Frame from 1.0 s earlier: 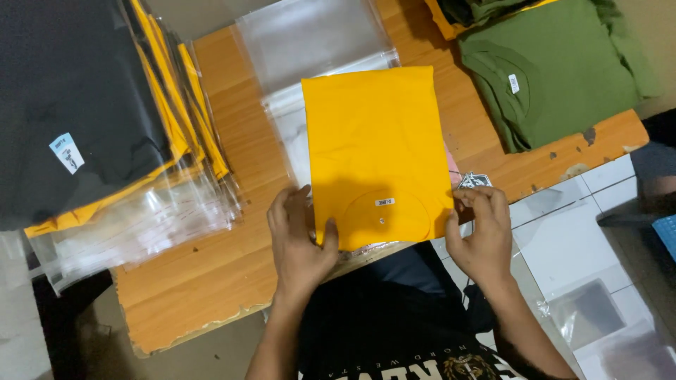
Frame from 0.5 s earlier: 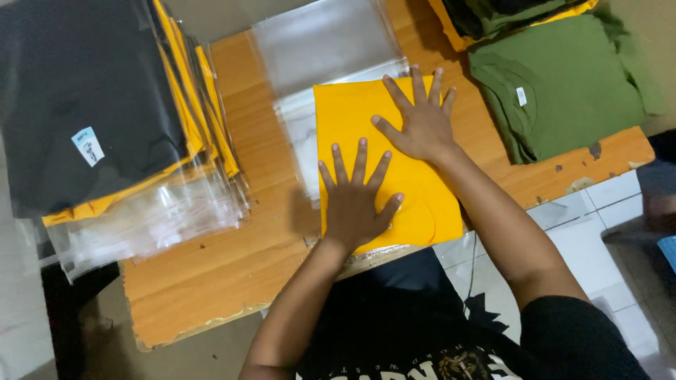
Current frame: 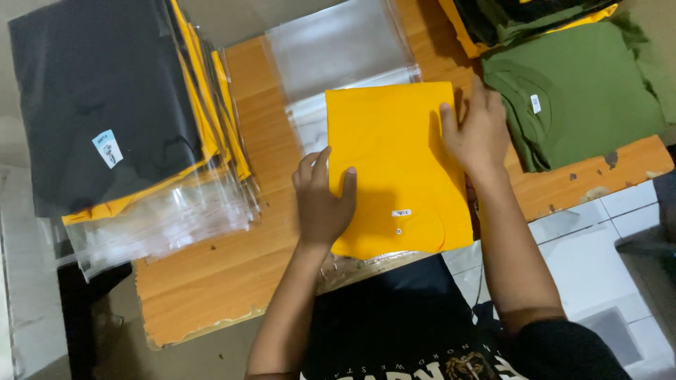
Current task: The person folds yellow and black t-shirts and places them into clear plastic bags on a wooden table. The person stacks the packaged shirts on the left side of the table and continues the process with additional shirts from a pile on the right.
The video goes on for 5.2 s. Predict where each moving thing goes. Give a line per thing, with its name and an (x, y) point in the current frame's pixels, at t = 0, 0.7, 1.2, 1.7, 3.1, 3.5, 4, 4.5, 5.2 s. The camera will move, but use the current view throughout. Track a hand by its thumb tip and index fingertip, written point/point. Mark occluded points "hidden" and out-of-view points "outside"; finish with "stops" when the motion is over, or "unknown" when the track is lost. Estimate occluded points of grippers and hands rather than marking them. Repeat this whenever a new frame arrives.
folded yellow t-shirt: (397, 169) (400, 167) (401, 170) (400, 168) (496, 212) (495, 228) (484, 237) (468, 232) (470, 230)
clear plastic bag: (315, 132) (315, 132) (315, 132) (315, 132) (371, 139) (375, 143) (378, 144) (379, 142) (386, 143)
left hand: (351, 171)/(332, 151) (351, 172)/(345, 166) (404, 173)/(386, 138) (412, 165)/(390, 147) (374, 189)/(371, 163) (354, 154)/(356, 143) (357, 157)/(359, 119) (365, 134)/(375, 141) (368, 161)/(366, 144)
right hand: (439, 110)/(465, 85) (441, 170)/(450, 166) (414, 190)/(404, 139) (400, 220)/(402, 142) (509, 201)/(519, 141) (509, 215)/(516, 158) (494, 222)/(494, 164) (476, 220)/(467, 159) (477, 218)/(468, 160)

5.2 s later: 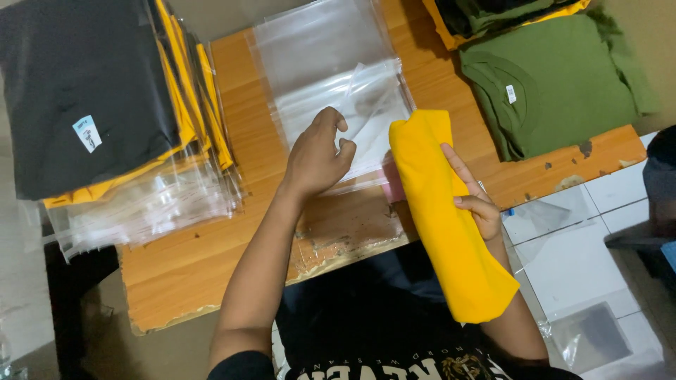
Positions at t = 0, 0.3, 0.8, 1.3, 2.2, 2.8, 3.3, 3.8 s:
folded yellow t-shirt: (446, 215) (430, 215) (420, 204) (389, 183) (372, 185) (378, 155) (378, 130) (378, 149)
clear plastic bag: (346, 118) (345, 116) (341, 100) (351, 85) (359, 125) (376, 129) (383, 131) (377, 154)
left hand: (345, 147)/(343, 131) (354, 163)/(351, 128) (371, 129)/(379, 121) (358, 116)/(344, 91) (358, 159)/(303, 128) (369, 196)/(341, 160) (401, 230)/(359, 168) (321, 186)/(325, 176)
right hand: (452, 203)/(445, 148) (445, 203)/(429, 149) (417, 196)/(400, 148) (397, 171)/(397, 117) (386, 166)/(387, 114) (382, 135)/(387, 86) (381, 118)/(387, 67) (380, 131)/(384, 80)

